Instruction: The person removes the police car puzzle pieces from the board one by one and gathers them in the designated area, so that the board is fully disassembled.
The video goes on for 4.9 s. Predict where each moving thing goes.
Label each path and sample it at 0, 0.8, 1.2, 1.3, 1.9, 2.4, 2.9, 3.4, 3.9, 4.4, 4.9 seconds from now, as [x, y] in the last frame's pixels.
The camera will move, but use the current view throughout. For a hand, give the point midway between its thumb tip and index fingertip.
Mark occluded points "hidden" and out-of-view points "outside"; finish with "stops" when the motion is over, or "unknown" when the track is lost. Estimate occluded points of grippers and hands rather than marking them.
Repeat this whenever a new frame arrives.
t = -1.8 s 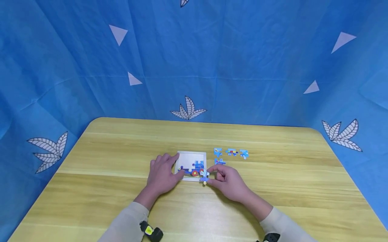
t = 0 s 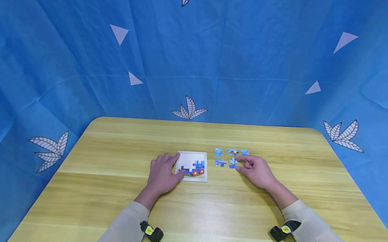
light blue car body puzzle piece: [199, 165] [199, 165] [199, 165] [199, 165] [199, 165] [199, 165] [198, 167] [199, 170] [216, 178] [236, 178] [248, 168]
right hand: [236, 164] [236, 163] [233, 166] [229, 168] [208, 170] [203, 166] [203, 168] [204, 171] [220, 180] [240, 179] [251, 170]

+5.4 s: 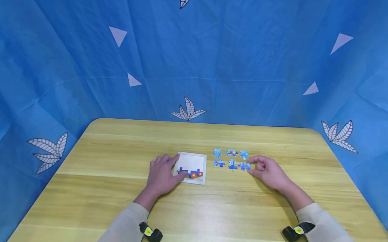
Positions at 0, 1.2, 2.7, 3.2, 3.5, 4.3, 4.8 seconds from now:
right hand: [248, 166] [246, 164] [192, 166] [188, 168] stops

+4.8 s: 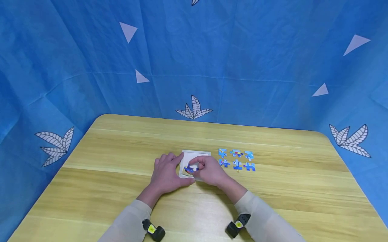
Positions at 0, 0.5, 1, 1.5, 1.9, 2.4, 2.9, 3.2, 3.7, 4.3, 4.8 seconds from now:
dark blue bumper corner puzzle piece: [189, 170] [188, 170] [188, 169] [188, 168] [188, 167] [190, 167] [201, 172] [209, 175] [221, 178] [223, 176] [224, 175]
right hand: [193, 169] [190, 168] [191, 165] [191, 169] [191, 169] [193, 169] [203, 174] [211, 177] [223, 180] [226, 178] [222, 175]

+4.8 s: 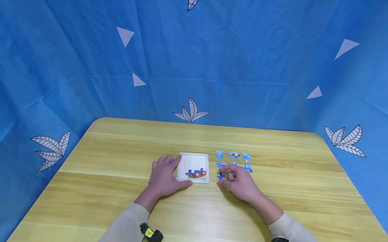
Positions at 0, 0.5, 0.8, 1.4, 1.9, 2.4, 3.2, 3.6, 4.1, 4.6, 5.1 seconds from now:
blue edge puzzle piece with orange wheel: [193, 174] [193, 174] [193, 174] [194, 174] [194, 174] [193, 174] [192, 175] [192, 175] [193, 174] [208, 174] [227, 176]
right hand: [220, 176] [204, 173] [200, 171] [199, 173] [200, 174] [200, 173] [198, 174] [195, 177] [196, 176] [211, 174] [229, 177]

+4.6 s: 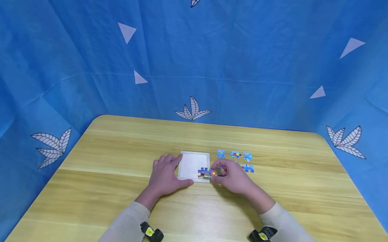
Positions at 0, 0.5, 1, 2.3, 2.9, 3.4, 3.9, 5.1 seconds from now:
blue edge puzzle piece with orange wheel: [210, 173] [228, 176] [237, 178] stops
right hand: [212, 173] [230, 177] [238, 179] [234, 177] [211, 174] [204, 173] [204, 171] [210, 173]

